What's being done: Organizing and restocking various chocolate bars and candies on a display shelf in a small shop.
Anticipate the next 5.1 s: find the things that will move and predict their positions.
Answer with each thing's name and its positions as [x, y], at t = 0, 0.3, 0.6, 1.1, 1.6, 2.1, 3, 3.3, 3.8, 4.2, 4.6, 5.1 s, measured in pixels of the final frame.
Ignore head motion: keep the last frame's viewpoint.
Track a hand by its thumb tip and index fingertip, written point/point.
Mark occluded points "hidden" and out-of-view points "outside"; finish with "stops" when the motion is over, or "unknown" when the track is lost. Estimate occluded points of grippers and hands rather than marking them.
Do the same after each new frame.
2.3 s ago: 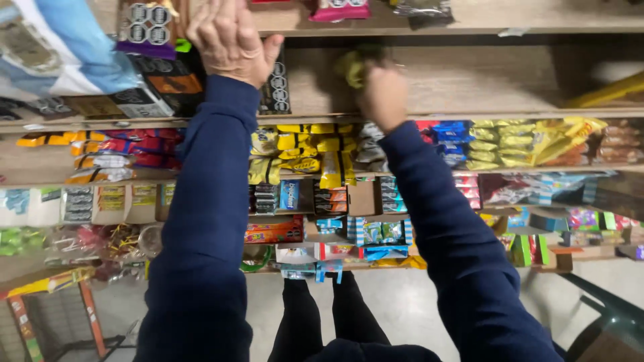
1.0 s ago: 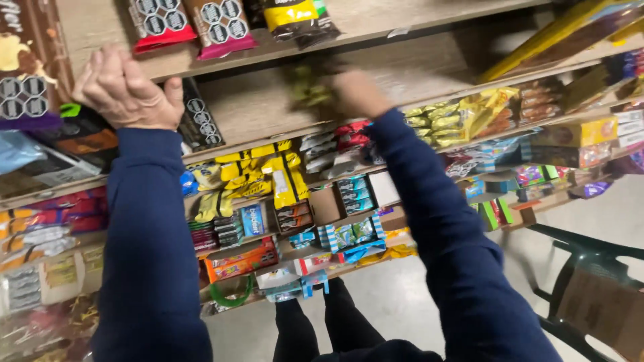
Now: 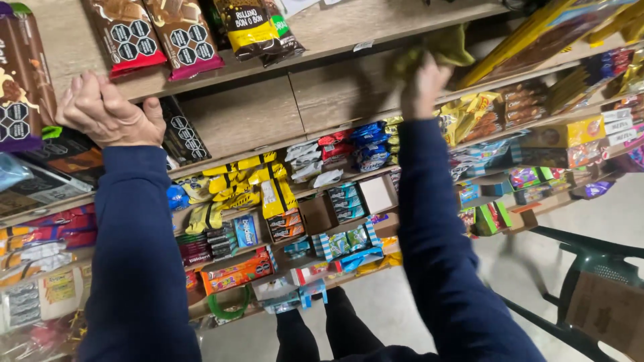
olive-green cleaning cloth: [435, 52] [323, 70] [325, 158] [387, 306] [402, 316] [382, 349] [415, 331] [438, 317] [436, 314] [437, 311] [432, 306] [428, 297]
small white price tag: [363, 45] [363, 45] [363, 45] [363, 45] [363, 45] [363, 45] [363, 45] [363, 45] [337, 58] [352, 78] [372, 109] [335, 210]
left hand: [145, 99]/[108, 76] [141, 99]/[105, 76] [132, 95]/[102, 77] [146, 85]/[96, 68] [300, 343]/[290, 336] outside [304, 130]/[306, 135] [291, 36]/[288, 25] [290, 36]/[291, 35] [303, 55]/[303, 56] [325, 89]/[322, 86] [361, 190]/[352, 192]
right hand: [418, 56]/[429, 47] [324, 80]/[343, 48] [329, 170]/[326, 151] [389, 308]/[383, 297] [405, 317]/[400, 308] [382, 351]/[379, 337] [416, 330]/[412, 322] [440, 317]/[435, 309] [437, 314]/[432, 306] [439, 310]/[434, 303] [434, 305]/[429, 299] [430, 297]/[425, 291]

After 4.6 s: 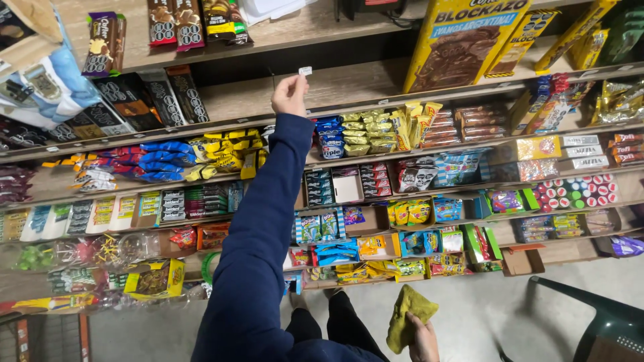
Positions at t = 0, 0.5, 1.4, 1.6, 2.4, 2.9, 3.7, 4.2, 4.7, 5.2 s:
olive-green cleaning cloth: [410, 315] [406, 303] [334, 92] [330, 47] [346, 47] [328, 35] [433, 256] [506, 6] [577, 9] [453, 97]
small white price tag: [305, 70] [275, 141] [224, 261] [203, 227] [117, 88] outside hidden hidden hidden hidden
left hand: [301, 77]/[302, 76] [310, 146]/[302, 145] [229, 257]/[228, 252] [159, 215]/[160, 217] [83, 9]/outside [153, 185]/[155, 175] [312, 298]/[313, 288] [389, 325]/[387, 313] [392, 316]/[390, 305] [397, 319]/[393, 308]
right hand: [411, 313]/[409, 308] [407, 302]/[405, 297] [332, 94]/[336, 80] [332, 28]/[336, 36] [345, 36]/[347, 40] [325, 24]/[347, 41] [431, 258]/[439, 240] [495, 34]/[495, 6] [576, 19]/outside [454, 108]/[445, 92]

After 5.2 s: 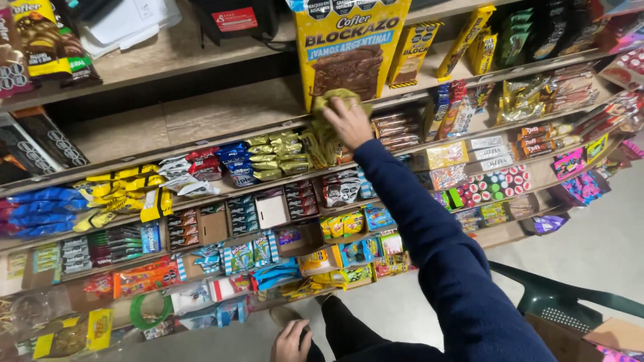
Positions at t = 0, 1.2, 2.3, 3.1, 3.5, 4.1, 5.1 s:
olive-green cleaning cloth: [333, 109] [336, 305] [456, 301] [508, 296] [567, 277] [531, 282] [507, 314]
stack of yellow Cofler Block chocolate bars: [413, 54] [413, 54] [413, 54] [476, 61] [498, 312] [485, 341] [427, 304]
left hand: [311, 331]/[307, 320] [323, 301]/[322, 292] [424, 159]/[414, 146] [485, 79]/[468, 62] [500, 288]/[493, 258] [493, 341]/[480, 307] [415, 291]/[414, 285]
right hand: [338, 118]/[324, 104] [345, 309]/[340, 289] [462, 298]/[455, 290] [515, 300]/[509, 288] [568, 311]/[573, 278] [554, 297]/[542, 280] [507, 328]/[510, 324]

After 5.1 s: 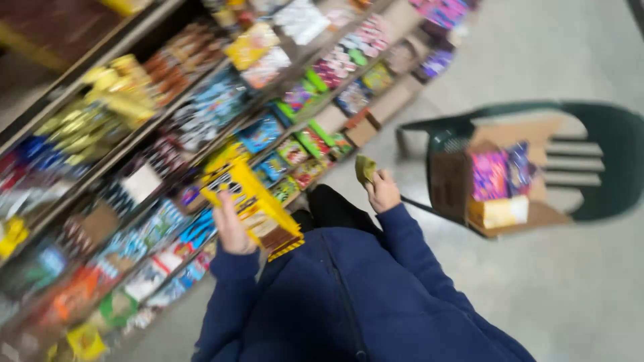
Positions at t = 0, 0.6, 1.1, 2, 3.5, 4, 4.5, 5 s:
olive-green cleaning cloth: [365, 169] [428, 146] [463, 149] hidden hidden [448, 142] stops
stack of yellow Cofler Block chocolate bars: [252, 201] [323, 186] [327, 202] [275, 223] [144, 60] outside outside outside
left hand: [222, 197]/[231, 190] [304, 168]/[302, 160] [305, 186]/[302, 180] [261, 212]/[253, 205] [152, 63]/[117, 44] outside outside outside
right hand: [367, 182]/[371, 176] [419, 158]/[421, 151] [404, 149]/[418, 142] [293, 56]/[293, 52] [238, 9]/outside [322, 100]/[324, 91] [322, 103]/[323, 95] [316, 110]/[317, 100]

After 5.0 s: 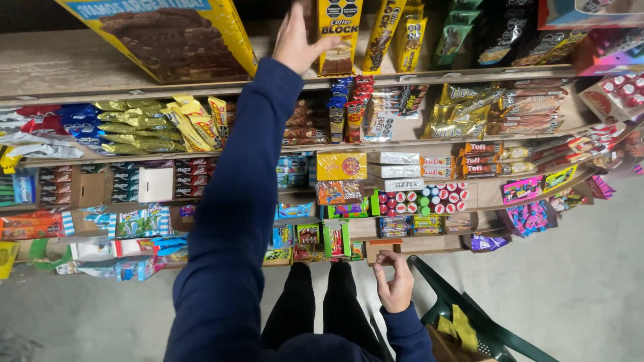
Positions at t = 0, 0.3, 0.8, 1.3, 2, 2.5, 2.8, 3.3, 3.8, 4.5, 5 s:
olive-green cleaning cloth: [459, 328] [459, 328] [459, 328] [459, 328] [459, 328] [459, 328] [459, 328] [459, 328] [459, 328] [459, 328] [469, 313]
small white price tag: hidden hidden [283, 84] [298, 89] [323, 72] [324, 71] [324, 70] hidden hidden hidden hidden
left hand: [335, 36]/[311, 2] [291, 86]/[285, 84] [294, 81]/[282, 83] [303, 88]/[298, 87] [326, 75]/[315, 74] [326, 73]/[315, 71] [326, 70]/[317, 60] [330, 71]/[324, 50] [328, 72]/[330, 49] [345, 271]/[347, 260] [330, 310]/[333, 298]
right hand: [376, 262]/[383, 254] [377, 262]/[383, 254] [375, 264]/[380, 259] [370, 265]/[376, 259] [369, 264]/[374, 258] [370, 263]/[376, 258] [369, 264]/[374, 258] [367, 265]/[372, 259] [375, 272]/[380, 266] [411, 301]/[412, 298] [458, 298]/[470, 317]

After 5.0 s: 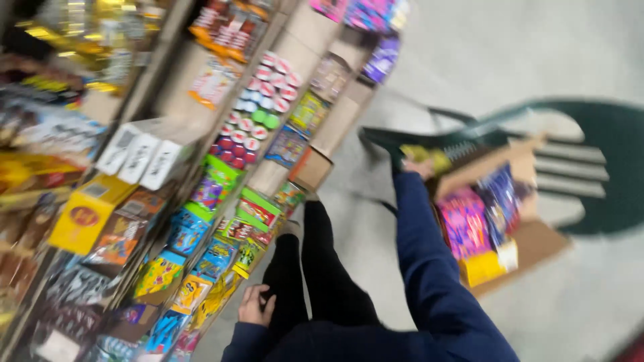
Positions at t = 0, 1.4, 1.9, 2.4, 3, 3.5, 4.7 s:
olive-green cleaning cloth: [425, 158] [419, 163] [414, 172] [403, 141] stops
yellow candy box: [489, 264] [489, 264] [489, 264] [489, 264] [489, 264] [483, 226] [539, 313]
left hand: [273, 297]/[266, 287] [279, 304]/[270, 296] [287, 308]/[277, 298] [271, 314]/[264, 302] [365, 319]/[366, 306] [449, 223]/[446, 227] outside/[553, 353]
right hand: [407, 154]/[431, 157] [427, 164]/[439, 173] [379, 172]/[381, 173] [340, 259]/[341, 256] [432, 294]/[436, 290] [524, 212]/[520, 210] [599, 325]/[573, 291]

